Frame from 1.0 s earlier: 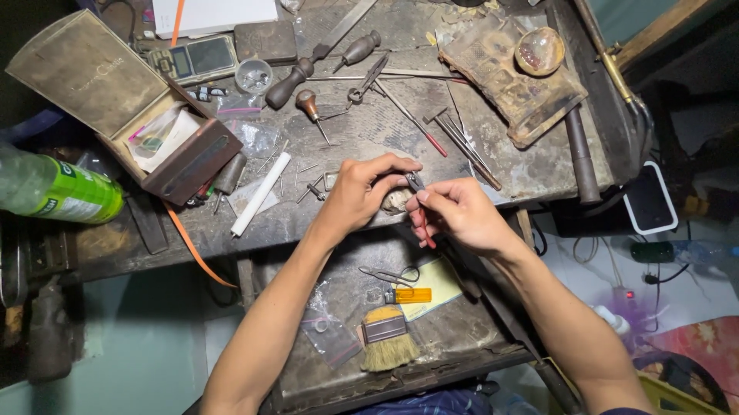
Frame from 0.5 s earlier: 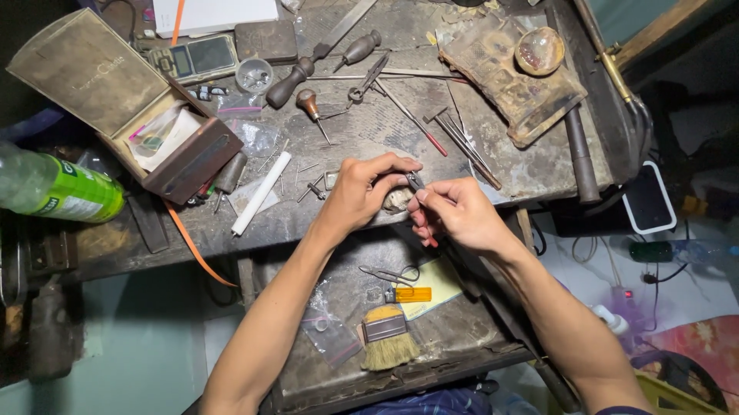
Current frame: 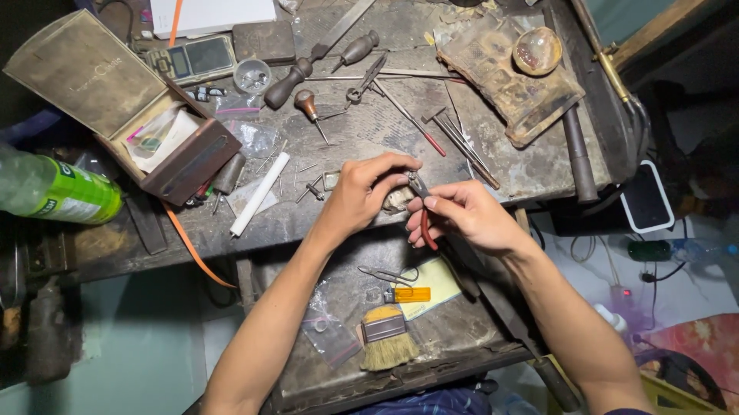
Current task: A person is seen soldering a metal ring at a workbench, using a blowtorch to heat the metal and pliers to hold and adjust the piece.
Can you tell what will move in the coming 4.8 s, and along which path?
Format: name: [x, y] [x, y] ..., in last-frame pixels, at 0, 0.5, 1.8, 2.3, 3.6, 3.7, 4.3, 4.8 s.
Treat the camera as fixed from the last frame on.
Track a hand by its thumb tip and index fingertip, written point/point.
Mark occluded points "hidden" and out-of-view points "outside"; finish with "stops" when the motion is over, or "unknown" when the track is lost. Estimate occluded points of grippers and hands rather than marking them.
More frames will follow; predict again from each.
right hand: [426, 200]/[409, 213] [423, 194]/[406, 206] [418, 191]/[407, 207] [422, 192]/[414, 213] [422, 193]/[418, 215] [423, 191]/[421, 213] stops

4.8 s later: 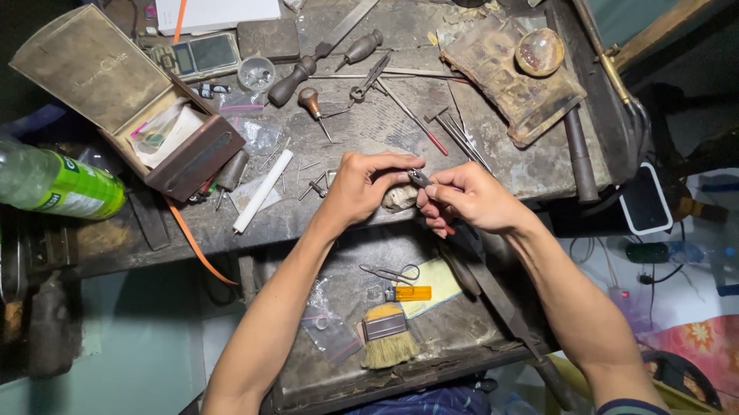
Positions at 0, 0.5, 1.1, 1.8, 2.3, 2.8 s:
red-handled pliers: [435, 201] [437, 201] [438, 169] [435, 161] stops
small silver metal ring: [413, 174] [410, 171] [405, 166] stops
left hand: [412, 176]/[421, 163] [410, 174]/[419, 158] [409, 173]/[409, 155] [394, 160]/[402, 144] [401, 175]/[399, 139] [401, 173]/[402, 157]
right hand: [424, 189]/[426, 212] [432, 193]/[419, 206] [429, 172]/[432, 147] [422, 167]/[413, 159] [426, 172]/[415, 161] [425, 177]/[416, 165]

